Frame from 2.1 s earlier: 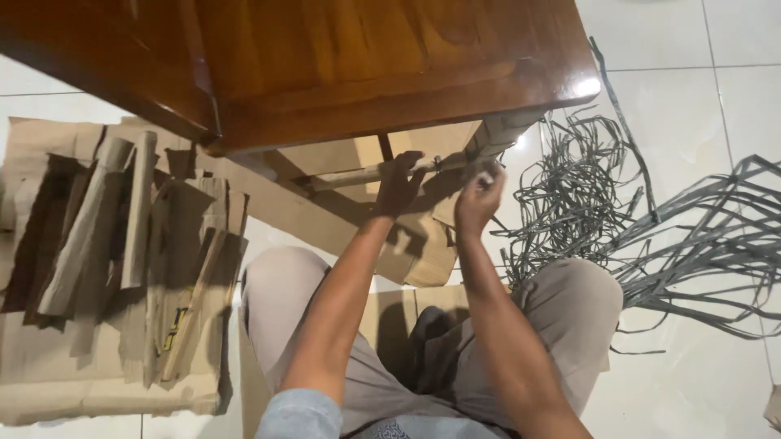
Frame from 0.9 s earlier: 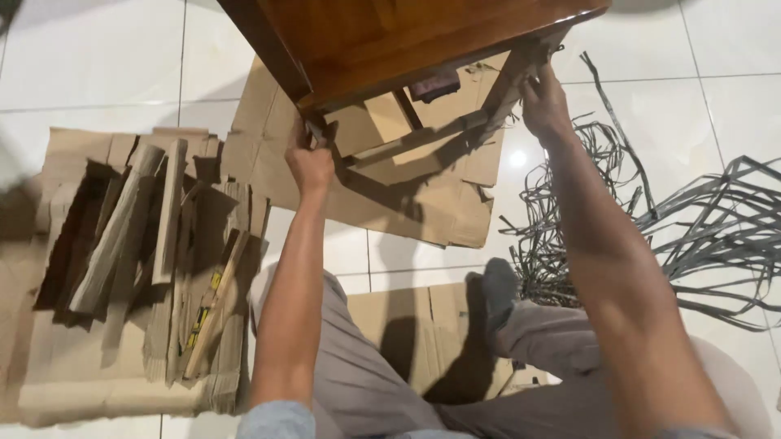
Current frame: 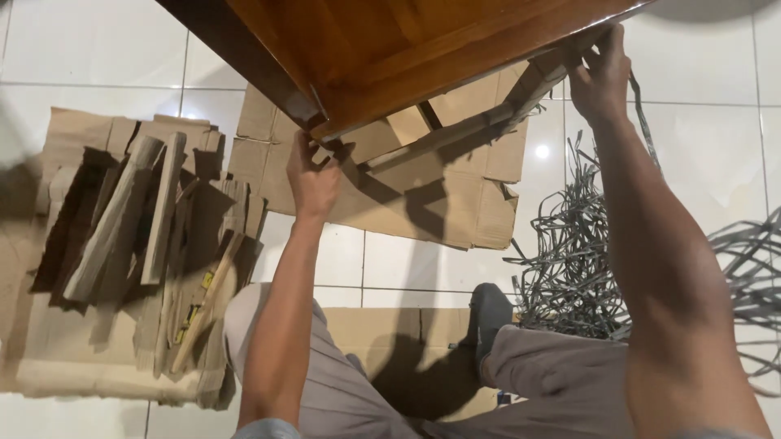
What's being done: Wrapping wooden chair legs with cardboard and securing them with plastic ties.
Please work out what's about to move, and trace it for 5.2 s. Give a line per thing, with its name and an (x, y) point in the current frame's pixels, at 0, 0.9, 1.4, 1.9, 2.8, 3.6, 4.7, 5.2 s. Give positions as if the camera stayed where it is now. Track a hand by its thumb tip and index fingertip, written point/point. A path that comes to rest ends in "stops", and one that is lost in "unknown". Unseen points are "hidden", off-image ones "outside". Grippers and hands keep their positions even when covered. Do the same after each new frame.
glossy wooden chair: (390, 61) (315, 95) (239, 113) stops
large flat cardboard sheet: (384, 171) (392, 209) (366, 234) stops
grey plastic tie strip: hidden hidden hidden hidden hidden hidden (512, 246) (421, 238)
left hand: (349, 155)/(326, 127) (321, 207)/(291, 190) (391, 248)/(371, 236) (429, 288)/(429, 287) (358, 309)/(361, 308) (407, 286)/(410, 284) (416, 281)/(420, 275) (424, 244)/(421, 236)
right hand: (560, 54)/(586, 28) (514, 61)/(529, 34) (465, 165)/(466, 159) (492, 268)/(499, 256) (412, 281)/(411, 275) (483, 270)/(492, 265) (511, 246)/(514, 244) (428, 243)/(426, 239)

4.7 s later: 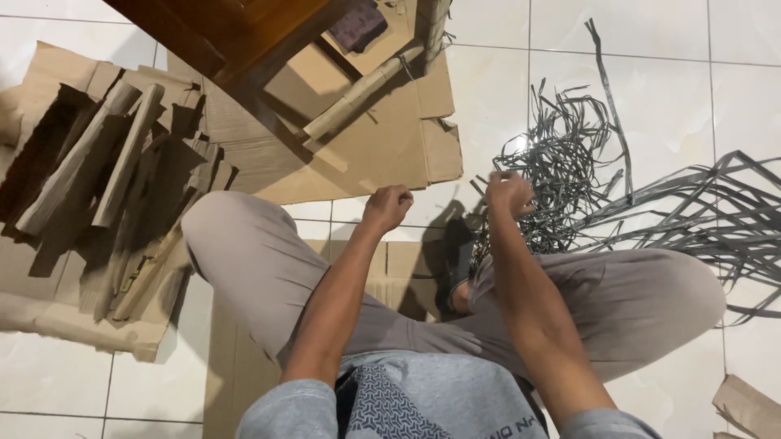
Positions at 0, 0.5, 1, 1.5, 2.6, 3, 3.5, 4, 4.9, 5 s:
grey plastic tie strip: (498, 178) (410, 152) (406, 127) (408, 114) (395, 121) (397, 109) (392, 90) (394, 94) (394, 106) (395, 106)
left hand: (407, 204)/(411, 200) (413, 158)/(411, 154) (386, 116)/(385, 119) (392, 100)/(393, 82) (387, 101)/(378, 112) (386, 94)/(385, 94) (387, 99)/(389, 97) stops
right hand: (497, 177)/(500, 176) (417, 154)/(415, 151) (416, 135)/(418, 142) (412, 118)/(411, 123) (392, 95)/(388, 105) (401, 113)/(400, 121) (395, 82)/(397, 97) (400, 76)/(393, 94) (392, 120)/(393, 110) (396, 116)/(396, 111)

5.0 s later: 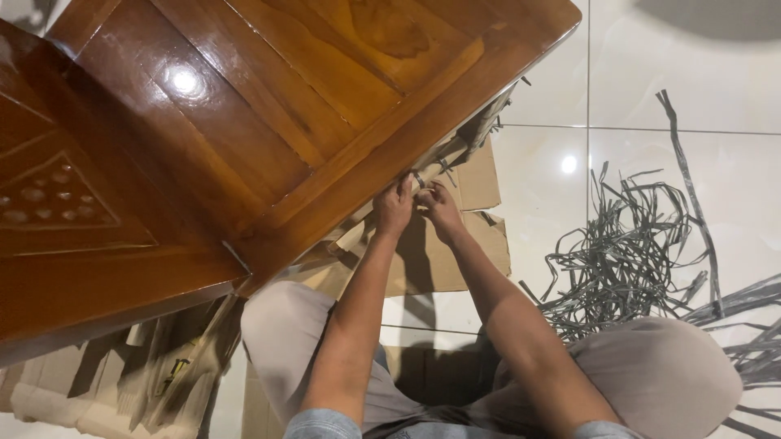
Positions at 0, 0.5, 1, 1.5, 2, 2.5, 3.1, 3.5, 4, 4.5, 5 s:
left hand: (412, 178)/(411, 178) (421, 178)/(415, 184) (417, 188)/(413, 186) (422, 184)/(422, 184) (422, 195)/(422, 191) (423, 199)/(424, 193) (420, 197)/(424, 193) (419, 196)/(421, 192) (420, 196)/(418, 196) (429, 200)/(424, 194) (419, 193)/(416, 190)
right hand: (421, 192)/(421, 184) (434, 198)/(430, 195) (435, 200)/(435, 203) (425, 203)/(423, 201) (427, 203)/(423, 204) (428, 202)/(424, 200) (425, 197)/(429, 197) (420, 202)/(420, 198) (421, 203)/(421, 203) (428, 199)/(428, 205) (430, 194)/(431, 195)

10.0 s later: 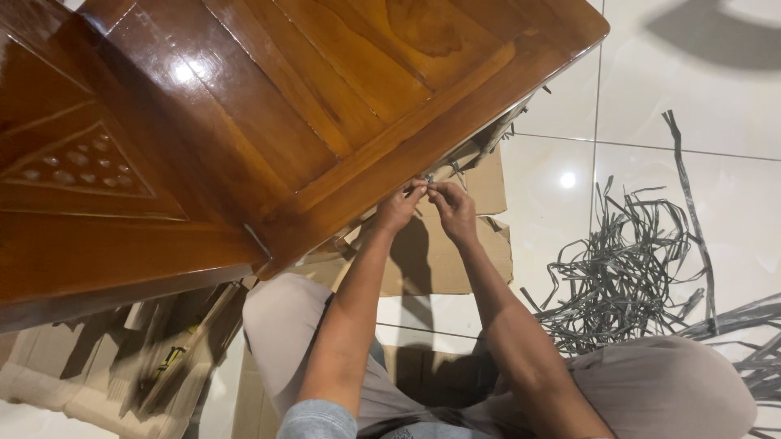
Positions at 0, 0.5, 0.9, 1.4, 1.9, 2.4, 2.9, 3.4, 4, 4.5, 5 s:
grey plastic tie strip: (430, 182) (428, 184) (426, 183) (425, 181) (430, 181) (472, 177) stops
left hand: (427, 190)/(428, 187) (422, 184)/(422, 185) (418, 185)/(421, 179) (424, 184)/(422, 177) (432, 193)/(417, 177) (449, 238)/(441, 226) (384, 350)/(379, 336) (421, 329)/(425, 313) (399, 293)/(397, 279) (385, 234)/(370, 226) (408, 216)/(400, 209)
right hand: (429, 193)/(429, 186) (426, 194)/(428, 190) (429, 196)/(430, 197) (424, 199)/(427, 201) (429, 207)/(430, 206) (416, 229)/(417, 231) (426, 249)/(420, 251) (397, 256)/(389, 265) (395, 261)/(391, 269) (414, 238)/(409, 243) (470, 224)/(464, 228)

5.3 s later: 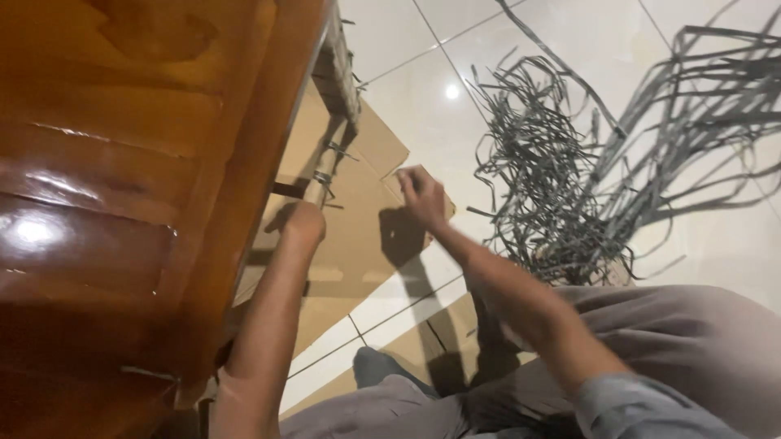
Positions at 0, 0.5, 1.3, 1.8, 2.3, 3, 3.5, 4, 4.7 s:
grey plastic tie strip: hidden (486, 125) (469, 149) (386, 186) (366, 209) (345, 216) (335, 218) (329, 202) (305, 198)
left hand: (313, 223)/(298, 215) (297, 217)/(288, 213) (299, 217)/(289, 215) (307, 208)/(301, 204) (304, 197)/(303, 204) (309, 210)/(304, 211) (301, 204)/(301, 202) (296, 200)/(290, 200) (306, 214)/(307, 208)
right hand: (403, 177)/(403, 178) (500, 140)/(500, 136) (474, 161)/(473, 158) (389, 183)/(392, 180) (360, 212)/(366, 210) (329, 205)/(326, 201) (320, 213)/(322, 220) (333, 209)/(339, 214) (290, 188)/(295, 189)

